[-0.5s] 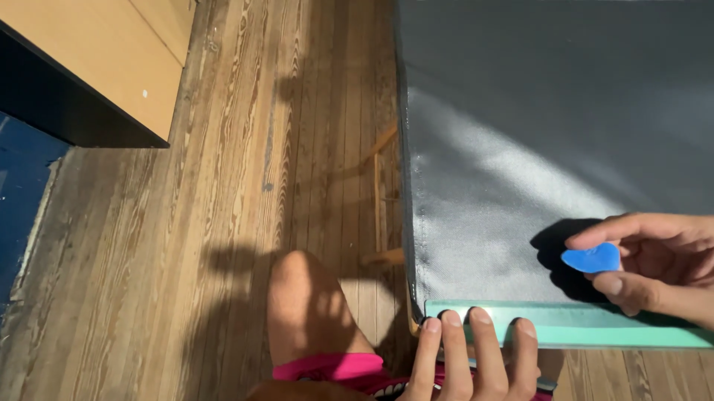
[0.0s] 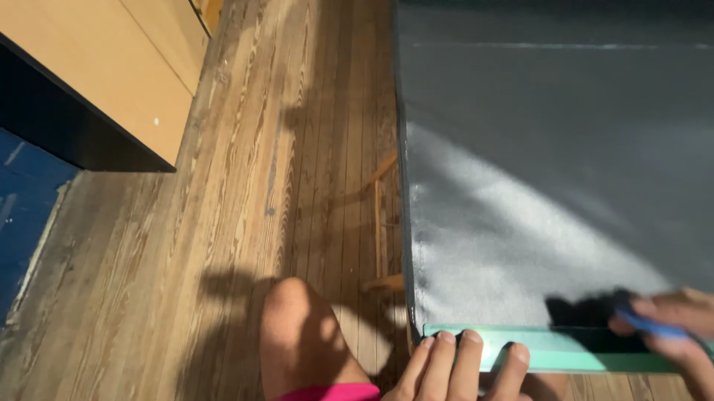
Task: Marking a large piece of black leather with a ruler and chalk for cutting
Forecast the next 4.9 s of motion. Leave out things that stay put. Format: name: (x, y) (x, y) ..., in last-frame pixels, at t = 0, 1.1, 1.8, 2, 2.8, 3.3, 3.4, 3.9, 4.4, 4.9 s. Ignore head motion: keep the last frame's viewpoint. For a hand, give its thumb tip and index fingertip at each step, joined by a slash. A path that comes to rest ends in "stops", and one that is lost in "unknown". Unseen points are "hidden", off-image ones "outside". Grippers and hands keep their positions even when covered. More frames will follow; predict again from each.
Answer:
blue tailor's chalk: (650, 324) (643, 369) (661, 400) outside outside outside outside outside outside (564, 330)
translucent green ruler: (597, 350) (590, 332) (598, 361) (580, 362) (578, 370) (569, 367) (568, 367) (580, 362) (611, 368) (602, 360)
left hand: (531, 394)/(520, 350) (432, 389)/(404, 285) outside/(381, 319) outside/(404, 351) outside/(404, 354) outside/(393, 350) outside/(391, 351) outside outside/(544, 371) (535, 365)/(543, 357)
right hand: (655, 332)/(627, 305) (652, 373)/(618, 321) outside/(624, 349) outside/(627, 352) outside/(618, 361) outside/(601, 357) outside/(599, 360) outside/(596, 351) outside/(633, 376) (592, 321)/(554, 318)

